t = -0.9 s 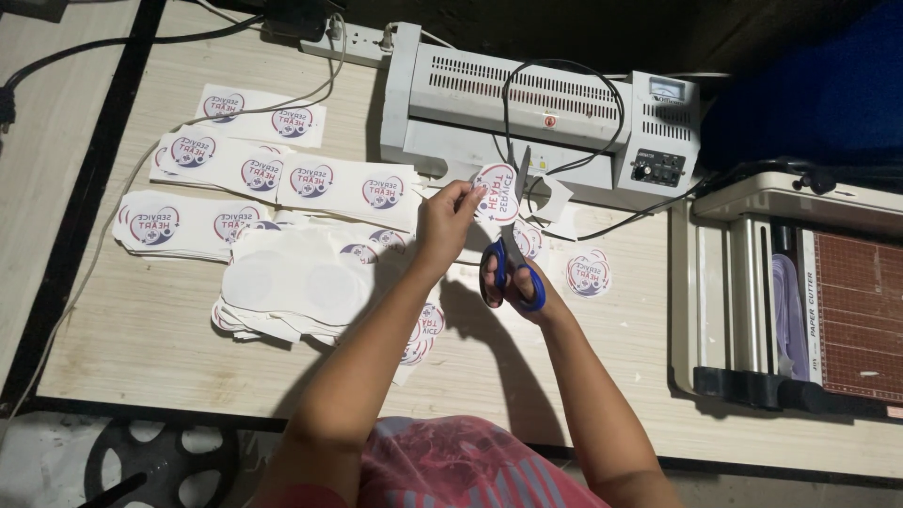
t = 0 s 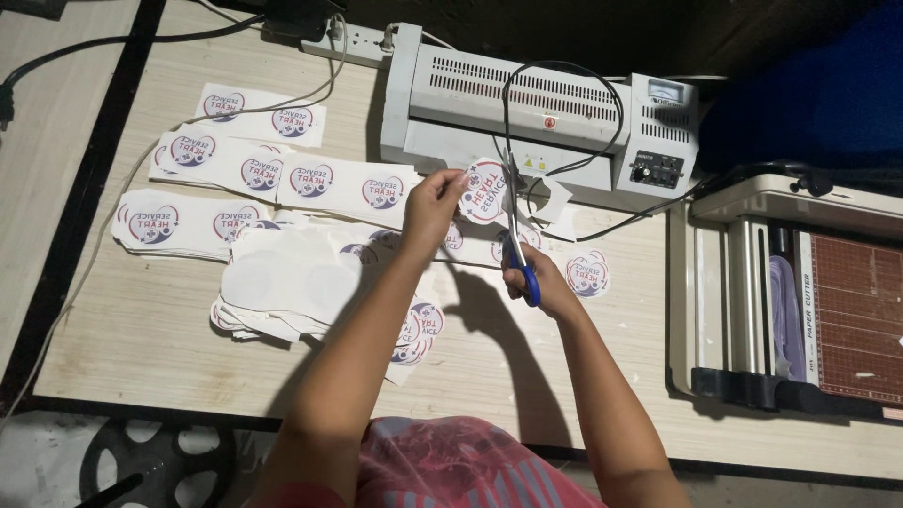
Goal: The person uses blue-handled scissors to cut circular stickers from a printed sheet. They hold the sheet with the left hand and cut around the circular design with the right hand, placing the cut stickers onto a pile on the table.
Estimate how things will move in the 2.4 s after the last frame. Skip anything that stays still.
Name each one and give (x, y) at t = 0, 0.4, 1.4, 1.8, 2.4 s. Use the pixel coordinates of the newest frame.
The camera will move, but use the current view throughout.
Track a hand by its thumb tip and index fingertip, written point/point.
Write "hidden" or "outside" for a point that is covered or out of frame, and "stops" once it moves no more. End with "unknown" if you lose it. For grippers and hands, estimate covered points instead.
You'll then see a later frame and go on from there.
blue-handled scissors: (515, 243) (515, 240) (517, 238) (538, 212) (534, 228)
round printed heart sticker: (484, 192) (484, 187) (486, 188) (484, 218) (477, 196)
left hand: (469, 180)/(471, 182) (479, 199)/(480, 205) (479, 201)/(480, 210) (469, 208)/(474, 204) (481, 201)/(487, 191)
right hand: (504, 274)/(506, 268) (502, 272)/(502, 264) (516, 271)/(505, 261) (511, 239)/(513, 235) (528, 270)/(504, 248)

